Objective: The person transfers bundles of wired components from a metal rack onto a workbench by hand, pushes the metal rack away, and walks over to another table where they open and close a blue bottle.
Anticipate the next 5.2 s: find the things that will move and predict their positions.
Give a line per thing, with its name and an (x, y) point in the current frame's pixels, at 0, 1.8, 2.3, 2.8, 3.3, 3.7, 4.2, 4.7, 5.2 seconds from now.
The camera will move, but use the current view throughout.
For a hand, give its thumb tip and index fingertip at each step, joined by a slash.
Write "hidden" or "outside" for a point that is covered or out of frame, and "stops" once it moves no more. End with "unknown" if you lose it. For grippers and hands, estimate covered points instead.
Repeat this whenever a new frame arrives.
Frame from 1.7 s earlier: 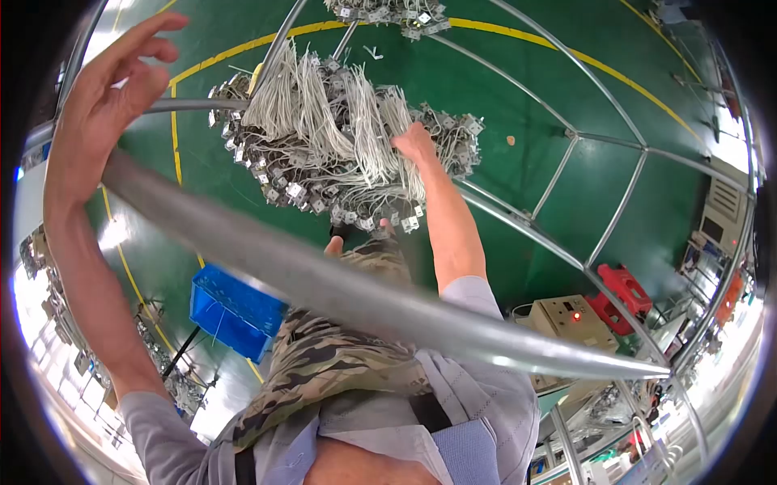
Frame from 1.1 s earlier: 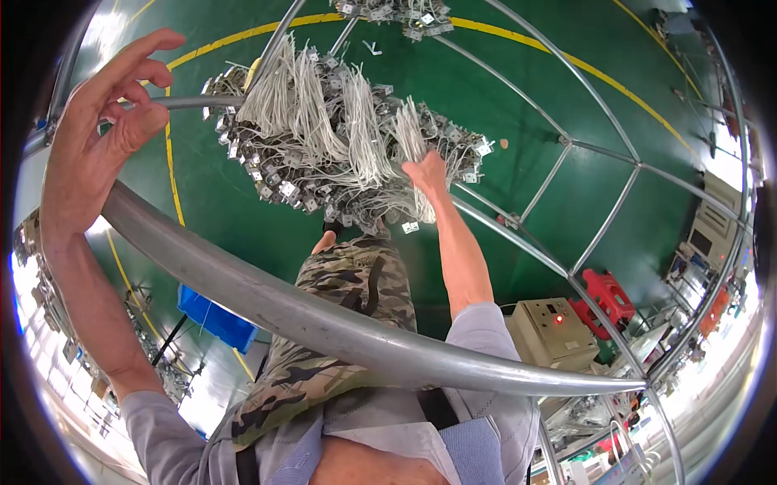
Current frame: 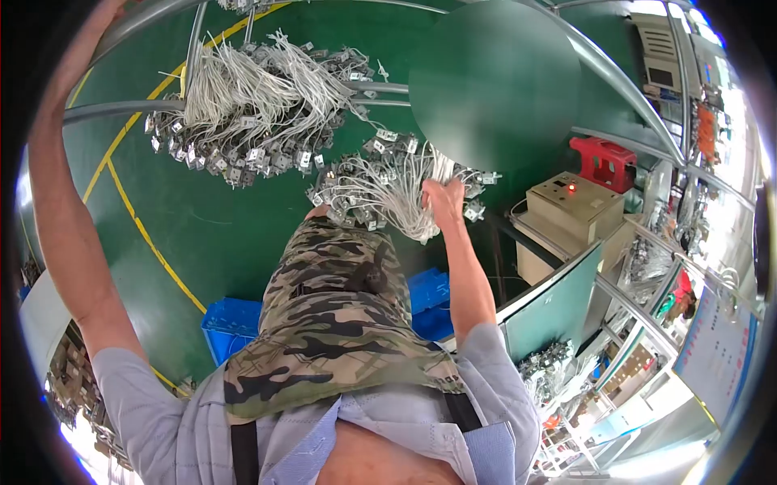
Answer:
bundle of white wired components: (407, 188) (547, 352) (539, 348) stops
bundle of white wired components: (303, 103) (303, 103) (303, 103) (315, 106) (317, 80) (324, 75) (333, 105) (347, 160) (346, 171)
right hand: (428, 183)/(427, 191) (580, 362)/(578, 365) (602, 292)/(607, 289) (301, 65)/(326, 49) (291, 71)/(302, 65) (298, 71)/(309, 68) (326, 110)/(338, 108) (345, 157)/(359, 153) (350, 173)/(365, 169)

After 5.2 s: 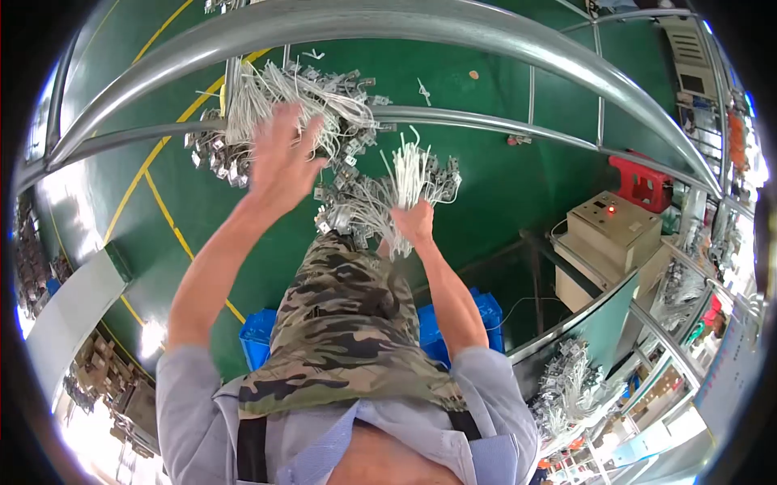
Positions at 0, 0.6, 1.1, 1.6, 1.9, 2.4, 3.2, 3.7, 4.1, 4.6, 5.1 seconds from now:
bundle of white wired components: (391, 196) (391, 203) (400, 244) (485, 287) (530, 363) (518, 424) (543, 402) hidden hidden hidden hidden
bundle of white wired components: (328, 115) (328, 115) (328, 115) (328, 115) (328, 115) (328, 115) (328, 115) (328, 115) (328, 115) (313, 112) (321, 117)
left hand: (322, 160)/(320, 119) (348, 143)/(361, 110) (346, 143)/(361, 111) (361, 167)/(381, 137) (405, 195)/(435, 176) (449, 219)/(473, 203) (388, 248)/(391, 222) (273, 227)/(268, 209) (231, 271)/(222, 258) (284, 271)/(278, 261) (276, 202)/(258, 183)
right hand: (397, 207)/(412, 202) (395, 215)/(405, 211) (414, 267)/(421, 255) (515, 373)/(528, 359) (538, 446)/(550, 439) (564, 451)/(560, 452) (595, 400)/(609, 405) (364, 146)/(400, 120) (268, 97)/(311, 78) (276, 97)/(296, 92) (296, 103)/(312, 91)

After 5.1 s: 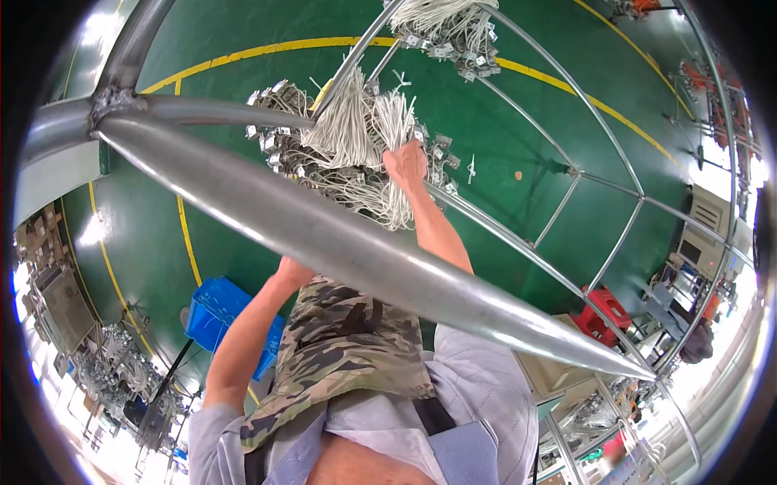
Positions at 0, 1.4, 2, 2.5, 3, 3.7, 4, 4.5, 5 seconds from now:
bundle of white wired components: (395, 167) (391, 313) (433, 434) outside outside outside outside outside hidden
left hand: (337, 251)/(325, 219) (384, 121)/(376, 105) (386, 317)/(395, 304) (435, 453)/(447, 447) (398, 456)/(404, 448) (402, 404)/(409, 396) (391, 371)/(401, 358) (114, 176)/(69, 136) (87, 74)/(125, 33)
right hand: (392, 154)/(409, 149) (395, 337)/(401, 333) (421, 407)/(428, 401) outside outside outside outside (382, 223)/(396, 222) (365, 118)/(393, 124)

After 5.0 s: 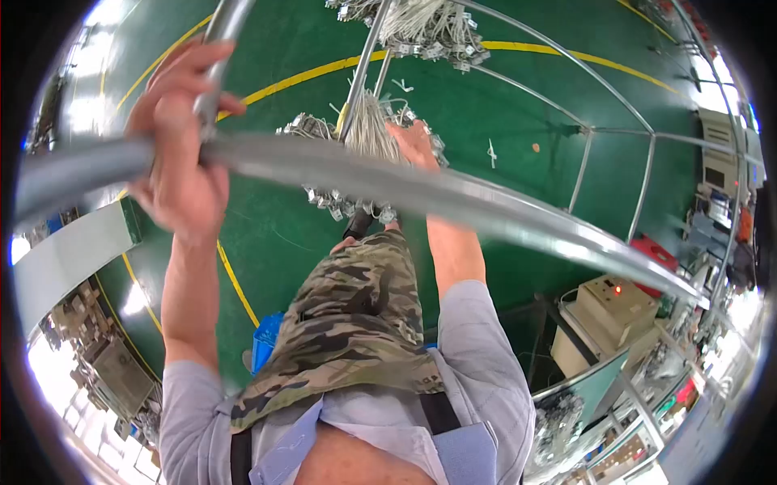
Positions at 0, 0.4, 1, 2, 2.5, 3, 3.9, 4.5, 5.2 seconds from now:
bundle of white wired components: (388, 145) (382, 148) (396, 149) (408, 174) (410, 254) (402, 277) (420, 300) (449, 328) outside
bundle of white wired components: (334, 136) (334, 136) (334, 136) (343, 145) (350, 146) (349, 147) (356, 146) stops
left hand: (171, 106)/(198, 74) (133, 158)/(190, 127) (154, 138)/(193, 123) (378, 178)/(369, 173) (382, 152)/(378, 164) (385, 144)/(382, 155) (386, 225)/(386, 224) (404, 218)/(413, 203) (471, 289)/(477, 281)
right hand: (387, 128)/(412, 128) (369, 123)/(367, 125) (384, 144)/(385, 140) (388, 201)/(399, 202) (396, 275)/(408, 267) (395, 283)/(397, 286) (382, 321)/(390, 310) (405, 325)/(415, 318) outside

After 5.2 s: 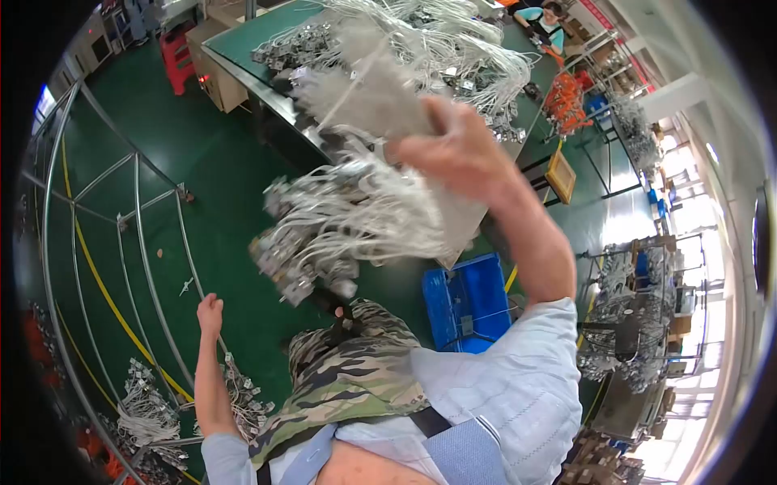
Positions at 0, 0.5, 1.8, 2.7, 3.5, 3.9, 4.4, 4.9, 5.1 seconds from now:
bundle of white wired components: (358, 194) (417, 122) (413, 132) stops
left hand: (218, 301)/(214, 296) (250, 319)/(243, 315) outside (208, 445)/(210, 443) (204, 434)/(200, 429) (210, 435)/(206, 426) (199, 430)/(200, 428) (188, 452)/(187, 451) outside
right hand: (396, 146)/(399, 134) (418, 71)/(426, 66) (196, 405)/(197, 393) (212, 432)/(212, 429) (208, 427)/(208, 423) (207, 430)/(205, 430) (208, 427)/(209, 424) (213, 426)/(216, 421) (218, 423)/(219, 413)

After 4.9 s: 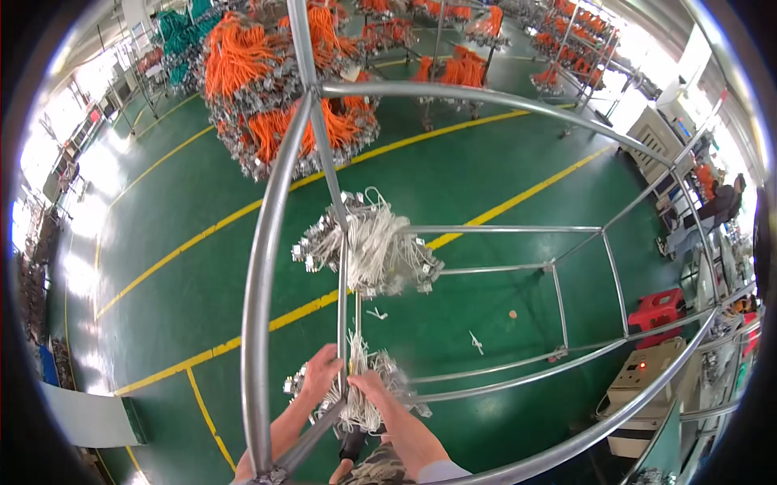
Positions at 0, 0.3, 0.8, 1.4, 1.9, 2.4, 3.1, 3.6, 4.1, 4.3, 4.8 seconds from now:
bundle of white wired components: (358, 388) (359, 389) (351, 387) (381, 460) outside outside hidden hidden hidden hidden hidden
left hand: (338, 362)/(334, 348) (283, 469)/(305, 435) (340, 455)/(335, 441) (339, 443)/(336, 431) (325, 334)/(324, 323) (378, 445)/(356, 417) unknown
right hand: (348, 379)/(353, 385) (347, 380)/(357, 383) (349, 379)/(352, 379) (364, 419)/(376, 423) outside outside unknown

